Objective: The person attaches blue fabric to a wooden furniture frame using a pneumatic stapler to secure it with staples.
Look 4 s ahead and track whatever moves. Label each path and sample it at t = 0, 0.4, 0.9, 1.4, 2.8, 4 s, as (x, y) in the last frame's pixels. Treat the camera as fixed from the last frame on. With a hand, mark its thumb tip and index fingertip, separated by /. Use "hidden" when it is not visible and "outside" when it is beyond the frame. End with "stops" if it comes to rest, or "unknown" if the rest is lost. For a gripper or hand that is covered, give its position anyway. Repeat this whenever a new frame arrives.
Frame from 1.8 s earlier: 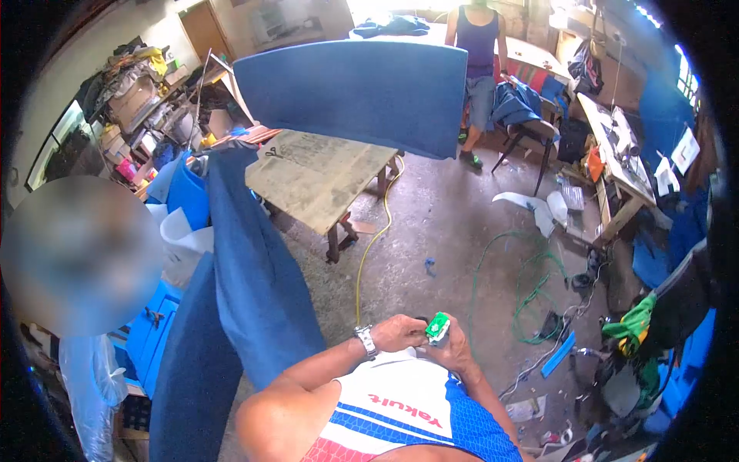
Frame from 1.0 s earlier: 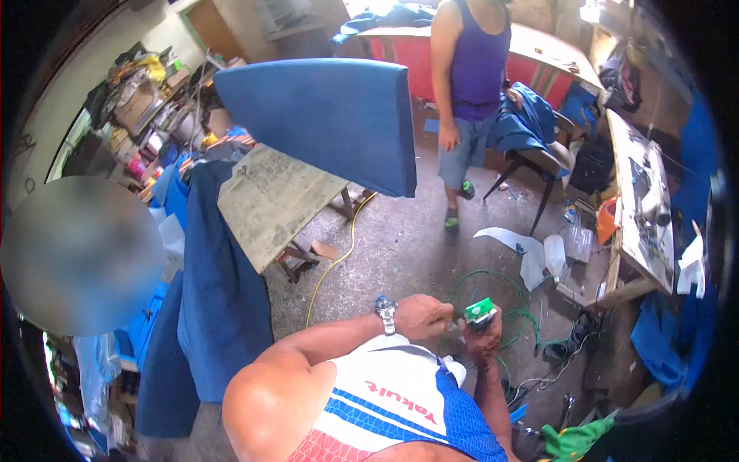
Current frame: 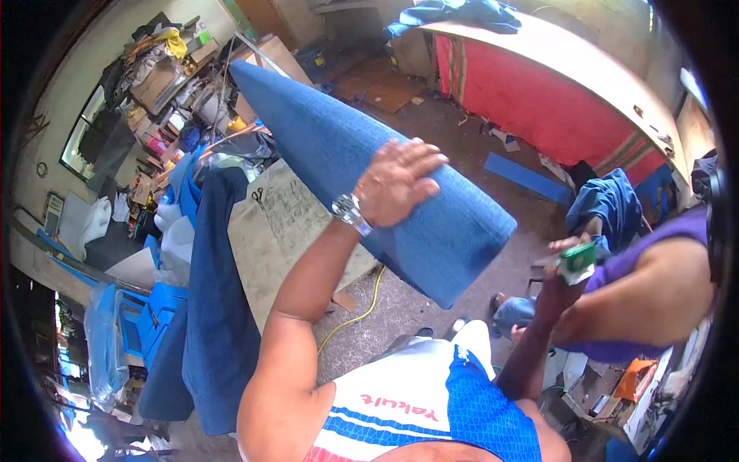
small green pack: (577, 262) (507, 134) (518, 147) (501, 107) (396, 97) (355, 127)
left hand: (440, 190)/(441, 156) (371, 110)/(356, 102) (374, 125)/(353, 107) (326, 108)/(295, 94) (257, 73)/(243, 88) (261, 84)/(245, 92)
right hand: (550, 266)/(583, 236) (497, 151)/(506, 121) (519, 161)/(513, 138) (500, 118)/(497, 98) (397, 97)/(393, 100) (362, 124)/(350, 128)

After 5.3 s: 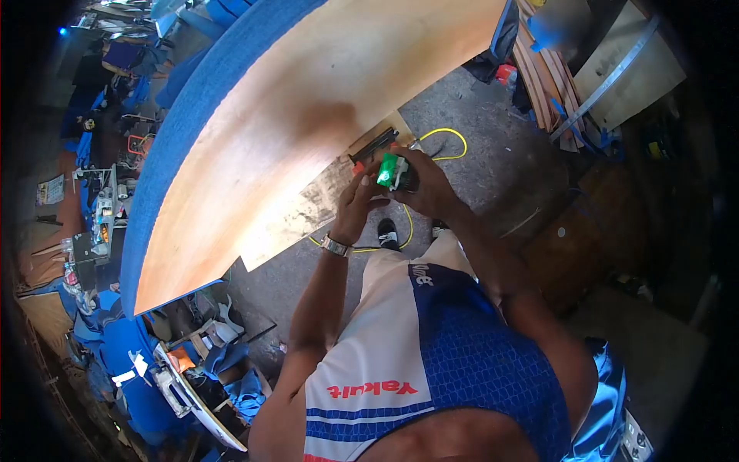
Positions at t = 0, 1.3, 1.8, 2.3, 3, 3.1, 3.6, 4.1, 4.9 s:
small green pack: (394, 172) (410, 172) (404, 181) (410, 195) (410, 201) (411, 202) (419, 204) (419, 209) (318, 385)
left hand: (368, 178)/(378, 167) (386, 176)/(394, 153) (386, 183)/(391, 157) (397, 198)/(403, 171) (395, 206)/(394, 180) (396, 206)/(395, 180) (407, 212)/(407, 187) (408, 211)/(406, 191) (322, 278)/(325, 263)
right hand: (391, 193)/(398, 150) (409, 185)/(410, 152) (414, 180)/(404, 155) (415, 185)/(402, 175) (415, 193)/(407, 177) (415, 201)/(404, 182) (419, 213)/(413, 186) (421, 228)/(417, 191) (310, 327)/(298, 306)

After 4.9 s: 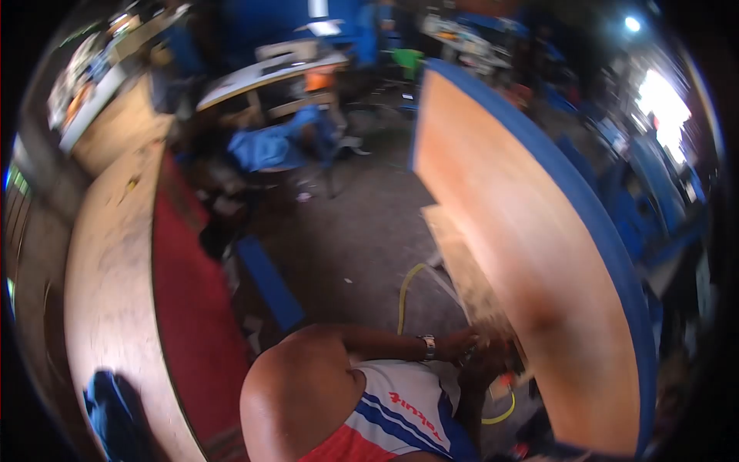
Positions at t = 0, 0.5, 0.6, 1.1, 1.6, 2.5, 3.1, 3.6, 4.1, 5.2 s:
small green pack: (388, 326) (285, 238) (280, 232) (218, 169) (188, 122) (164, 79) (156, 45) hidden hidden hidden
left hand: (477, 336)/(480, 335) (275, 237)/(292, 227) (270, 241)/(286, 230) (223, 169)/(219, 163) (185, 211)/(188, 223) (158, 104)/(161, 105) (160, 113)/(161, 114) (158, 111)/(161, 112) (205, 88)/(208, 89) (369, 122)/(386, 112)
right hand: (476, 343)/(489, 331) (297, 214)/(299, 205) (292, 199)/(287, 199) (216, 157)/(214, 172) (213, 169)/(217, 171) (169, 80)/(165, 75) (157, 44)/(154, 44) (152, 53)/(154, 49) (219, 88)/(224, 82) (286, 201)/(295, 211)

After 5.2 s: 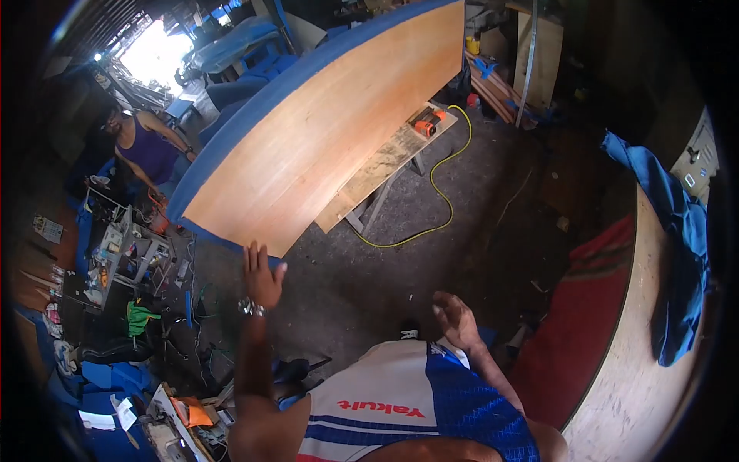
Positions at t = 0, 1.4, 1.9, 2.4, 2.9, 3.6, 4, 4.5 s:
orange pneumatic stapler: (427, 121) (427, 121) (427, 121) (425, 124) (447, 115) (506, 172) (488, 101) (458, 30)
left hand: (282, 265)/(263, 245) (302, 70)/(279, 69) (369, 29)/(364, 29) (371, 16)/(358, 22) (390, 19)/(384, 11) outside/(405, 4) outside outside
right hand: (436, 310)/(439, 296) (321, 51)/(325, 56) (441, 110)/(437, 108) (430, 124)/(428, 123) (450, 116)/(453, 120) (506, 173)/(515, 178) (492, 106)/(496, 105) (456, 31)/(456, 32)

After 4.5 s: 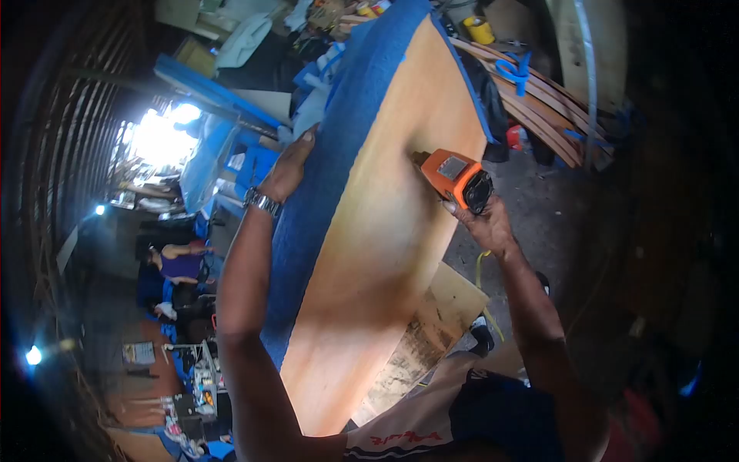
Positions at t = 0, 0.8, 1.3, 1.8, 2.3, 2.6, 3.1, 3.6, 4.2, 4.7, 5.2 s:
orange pneumatic stapler: (455, 180) (429, 176) (431, 150) (419, 140) (413, 145) (420, 152) (419, 156) (409, 151) (419, 156) (412, 158) (420, 166)
left hand: (310, 137)/(311, 128) (380, 97)/(380, 78) (354, 110)/(381, 93) (364, 112)/(394, 87) (363, 114)/(393, 85) (359, 113)/(353, 75) (364, 127)/(344, 89) (361, 130)/(338, 90) (357, 137)/(338, 88) (361, 135)/(348, 82) (361, 140)/(336, 91)
right hand: (449, 208)/(452, 198) (442, 204)/(437, 174) (440, 167)/(442, 155) (440, 159)/(439, 146) (439, 158)/(432, 138) (439, 176)/(440, 157) (437, 177)/(436, 163) (432, 177)/(430, 157) (435, 178)/(436, 165) (432, 177)/(431, 161) (434, 187)/(434, 171)

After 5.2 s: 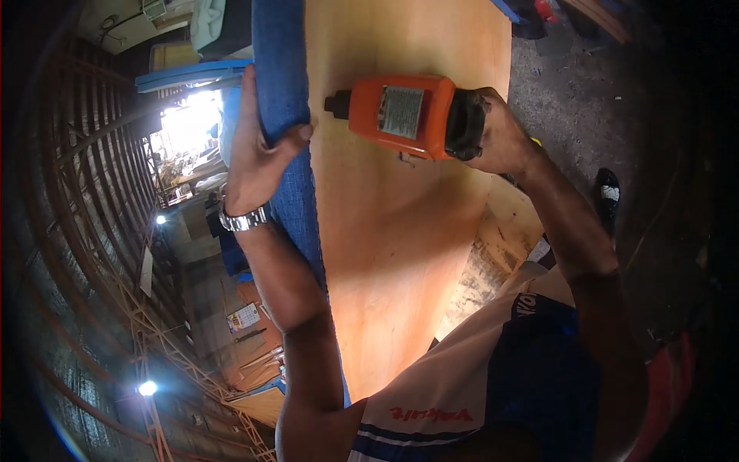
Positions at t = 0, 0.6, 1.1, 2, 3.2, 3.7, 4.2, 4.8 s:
orange pneumatic stapler: (406, 117) (390, 132) (415, 144) (447, 74) (450, 49) (447, 48) outside outside
left hand: (304, 127)/(252, 75) (310, 138)/(253, 68) (263, 101)/(261, 80) outside outside outside (299, 7)/outside (296, 6)/outside
right hand: (432, 143)/(426, 120) (422, 147)/(417, 128) (446, 150)/(431, 130) (468, 97)/(462, 66) (474, 64)/(465, 38) (474, 65)/(465, 33) (447, 3)/outside (442, 19)/outside

